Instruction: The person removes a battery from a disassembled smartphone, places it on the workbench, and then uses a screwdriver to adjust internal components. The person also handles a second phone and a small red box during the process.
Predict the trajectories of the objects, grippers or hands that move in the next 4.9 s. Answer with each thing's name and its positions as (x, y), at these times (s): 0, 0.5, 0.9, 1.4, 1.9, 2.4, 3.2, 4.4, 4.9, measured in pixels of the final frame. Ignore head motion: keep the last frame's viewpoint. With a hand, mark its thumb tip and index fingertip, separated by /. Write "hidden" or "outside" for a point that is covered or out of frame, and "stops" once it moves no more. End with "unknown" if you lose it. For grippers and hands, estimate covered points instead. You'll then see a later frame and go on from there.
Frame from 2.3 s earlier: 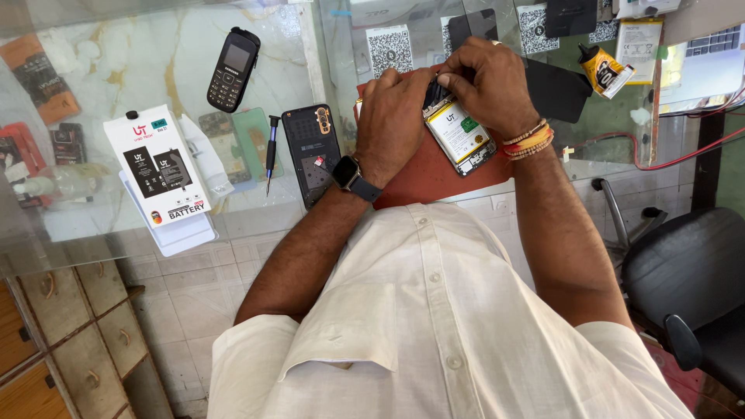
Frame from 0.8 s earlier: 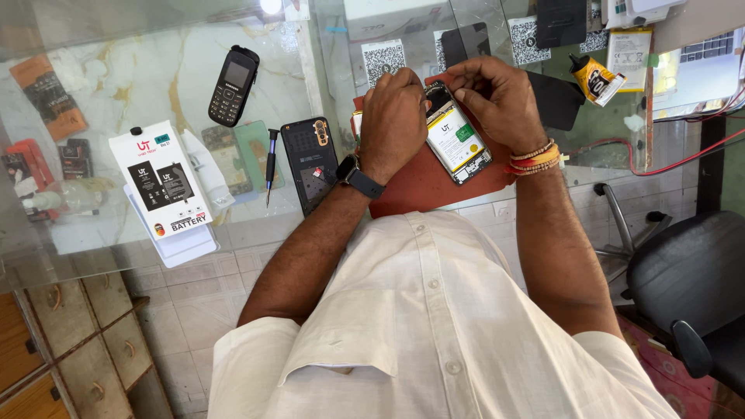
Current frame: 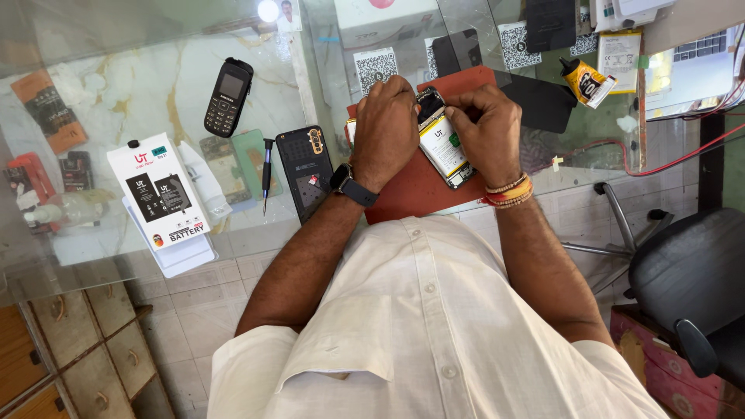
blue and black precision screwdriver: (267, 173) (267, 173) (267, 173) (267, 173) (267, 173) (267, 173) (267, 173) (250, 173) (363, 193)
left hand: (413, 107)/(414, 103) (415, 112)/(415, 110) (416, 118)/(417, 111) (413, 120)/(418, 111) (416, 128)/(424, 115) (420, 141)/(426, 130) (410, 125)/(418, 102) (265, 185)/(256, 184) (333, 224)/(319, 208)
right hand: (449, 110)/(450, 101) (443, 111)/(449, 105) (440, 115)/(449, 112) (439, 114)/(448, 113) (444, 115)/(453, 114) (456, 121)/(451, 110) (426, 166)/(441, 131) (385, 158)/(385, 152) (359, 200)/(352, 192)

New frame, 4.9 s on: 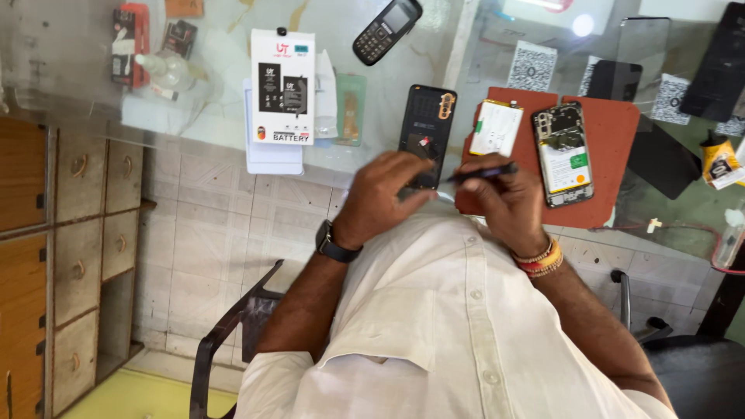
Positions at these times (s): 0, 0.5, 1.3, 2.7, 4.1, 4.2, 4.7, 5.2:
blue and black precision screwdriver: (481, 173) (475, 134) (597, 135) (642, 107) (650, 94) (651, 94) (647, 94) (646, 97)
left hand: (430, 192)/(426, 171) (398, 180)/(385, 150) (463, 183)/(461, 158) (539, 202)/(556, 135) (551, 191)/(564, 118) (553, 194)/(564, 118) (541, 201)/(560, 120) (546, 196)/(557, 124)
right hand: (466, 180)/(464, 169) (468, 139)/(506, 105) (591, 135)/(662, 119) (623, 107)/(699, 90) (639, 92)/(705, 66) stops

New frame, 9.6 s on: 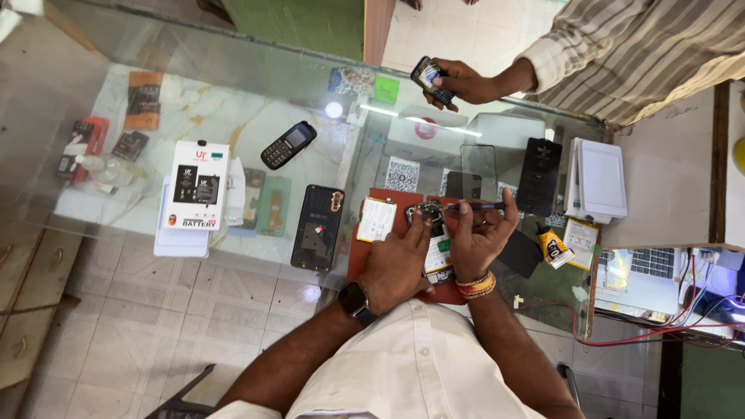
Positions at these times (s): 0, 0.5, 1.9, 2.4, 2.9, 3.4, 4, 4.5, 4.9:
blue and black precision screwdriver: (474, 207) (475, 205) (444, 200) (441, 199) (441, 201) (438, 204) (425, 202) stops
right hand: (465, 206)/(506, 188) (465, 205)/(507, 188) (438, 202)/(469, 174) (435, 202)/(464, 174) (435, 205)/(462, 177) (430, 207)/(455, 181) (422, 205)/(422, 184) (416, 202)/(420, 173) (418, 199)/(420, 172)

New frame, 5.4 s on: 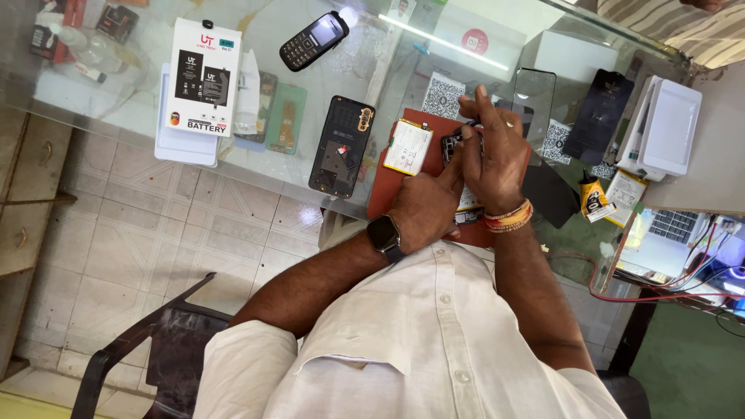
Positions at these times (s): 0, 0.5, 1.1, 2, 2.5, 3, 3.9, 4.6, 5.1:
blue and black precision screwdriver: (471, 128) (470, 129) (466, 127) (361, 145) (343, 154) (345, 154) (496, 121) (533, 142) (527, 142)
left hand: (451, 234)/(455, 162) (454, 234)/(454, 173) (449, 236)/(454, 169) (455, 220)/(459, 181) (464, 217)/(463, 179) (469, 217)/(467, 180) (462, 231)/(460, 162) (464, 224)/(466, 153) (464, 226)/(465, 152)
right hand: (467, 126)/(479, 89) (456, 130)/(475, 92) (454, 129)/(472, 93) (365, 157)/(368, 134) (343, 170)/(340, 140) (343, 170)/(343, 139) (469, 130)/(531, 91) (516, 136)/(573, 124) (511, 136)/(565, 124)

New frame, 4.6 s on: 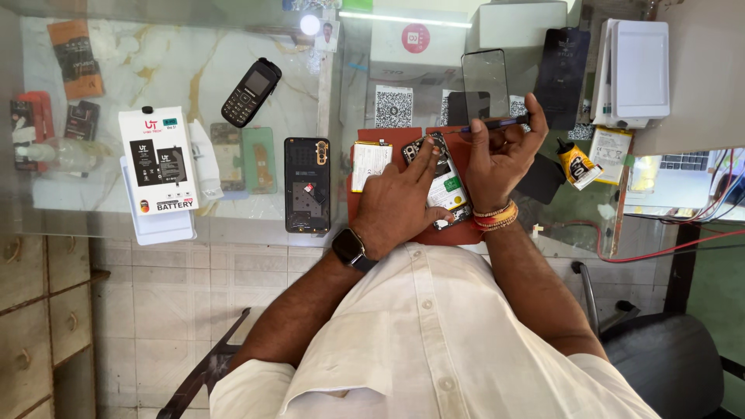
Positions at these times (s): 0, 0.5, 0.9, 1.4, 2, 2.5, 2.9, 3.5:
blue and black precision screwdriver: (496, 123) (491, 125) (490, 126) (484, 130) (459, 125) (456, 124) stops
right hand: (478, 122)/(531, 96) (474, 123)/(524, 97) (473, 122)/(521, 95) (470, 125)/(517, 98) (449, 125)/(463, 89) (449, 122)/(455, 91) (448, 127)/(459, 93) (446, 130)/(463, 88)

